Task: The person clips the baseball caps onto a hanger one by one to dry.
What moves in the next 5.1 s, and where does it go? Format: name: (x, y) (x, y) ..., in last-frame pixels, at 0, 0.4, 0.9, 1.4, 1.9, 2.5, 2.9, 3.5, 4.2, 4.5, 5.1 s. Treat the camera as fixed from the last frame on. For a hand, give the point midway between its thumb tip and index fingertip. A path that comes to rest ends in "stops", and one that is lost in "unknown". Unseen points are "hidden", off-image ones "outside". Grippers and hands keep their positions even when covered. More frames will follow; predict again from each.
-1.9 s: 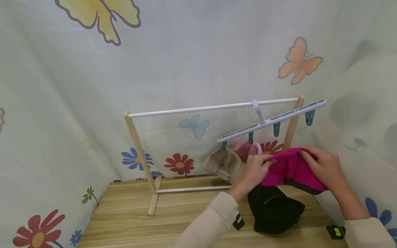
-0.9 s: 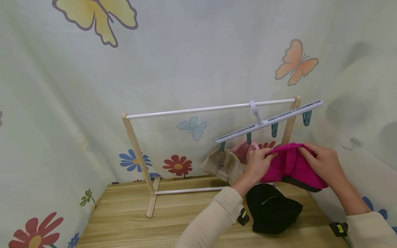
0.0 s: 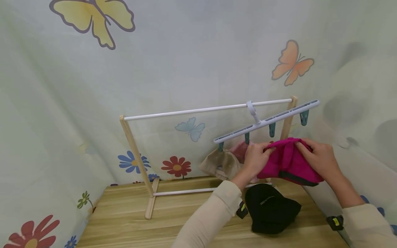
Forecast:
magenta baseball cap: (288, 161) (287, 160) (288, 160) (287, 160) (288, 160) (288, 160) (287, 160) (287, 162) (287, 163) (284, 166) (275, 167)
left hand: (275, 145) (274, 145) (274, 144) (277, 140) (270, 133) (269, 128) (272, 128) (276, 128) (275, 129) (274, 131) (271, 132)
right hand: (297, 143) (296, 142) (295, 142) (296, 142) (298, 142) (298, 143) (296, 143) (295, 144) (296, 145) (294, 147) (284, 147)

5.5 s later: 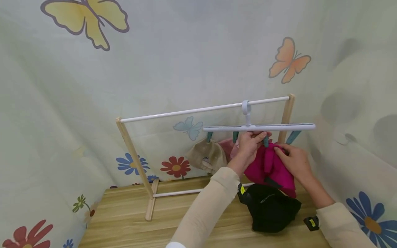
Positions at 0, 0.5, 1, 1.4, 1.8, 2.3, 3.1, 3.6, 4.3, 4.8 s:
magenta baseball cap: (270, 167) (270, 166) (268, 164) (262, 164) (262, 164) (265, 164) (266, 164) (265, 162) (266, 160) (267, 158)
left hand: (268, 131) (268, 131) (268, 132) (265, 133) (264, 134) (265, 133) (264, 134) (262, 134) (255, 142) (252, 160)
right hand: (277, 146) (275, 147) (275, 145) (271, 146) (272, 145) (271, 146) (269, 148) (271, 149) (277, 159) (276, 169)

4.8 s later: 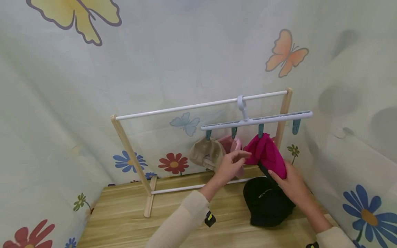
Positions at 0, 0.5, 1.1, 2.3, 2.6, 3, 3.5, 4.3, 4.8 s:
left hand: (249, 155) (246, 179) (243, 193) (236, 205) (235, 206) (234, 209) (241, 209) (258, 208) (266, 208)
right hand: (274, 164) (273, 176) (281, 185) (272, 197) (265, 199) (263, 199) (267, 198) (273, 197) (278, 197)

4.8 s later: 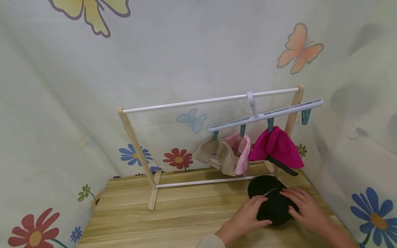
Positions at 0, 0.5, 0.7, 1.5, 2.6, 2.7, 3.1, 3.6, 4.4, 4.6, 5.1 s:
left hand: (271, 207) (279, 208) (282, 208) (281, 208) (278, 204) (277, 203) (275, 202) (272, 199) (265, 191) (264, 187) (263, 184)
right hand: (284, 197) (290, 199) (290, 199) (288, 201) (288, 198) (287, 198) (286, 197) (283, 192) (283, 192) (282, 190) (282, 188)

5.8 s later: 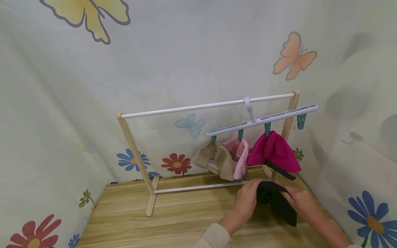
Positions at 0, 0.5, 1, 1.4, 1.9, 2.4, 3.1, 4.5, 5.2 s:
black baseball cap: (275, 199) (278, 197) (281, 197) (284, 198) (286, 195) (292, 191) (304, 188) (338, 172) (342, 154)
left hand: (260, 181) (262, 180) (267, 179) (269, 180) (270, 178) (275, 176) (286, 174) (314, 160) (319, 146)
right hand: (281, 188) (281, 181) (285, 180) (288, 181) (288, 174) (294, 171) (304, 167) (331, 146) (338, 129)

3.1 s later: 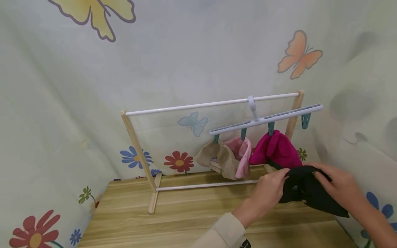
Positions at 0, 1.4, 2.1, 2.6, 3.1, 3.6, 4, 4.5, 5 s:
black baseball cap: (307, 188) (342, 173) (347, 154) (332, 153) (321, 156) (313, 158) stops
left hand: (289, 173) (318, 160) (323, 146) (310, 143) (301, 145) (299, 143) (301, 139) (295, 128) (299, 121)
right hand: (307, 167) (336, 146) (343, 129) (331, 130) (322, 134) (318, 134) (324, 135) stops

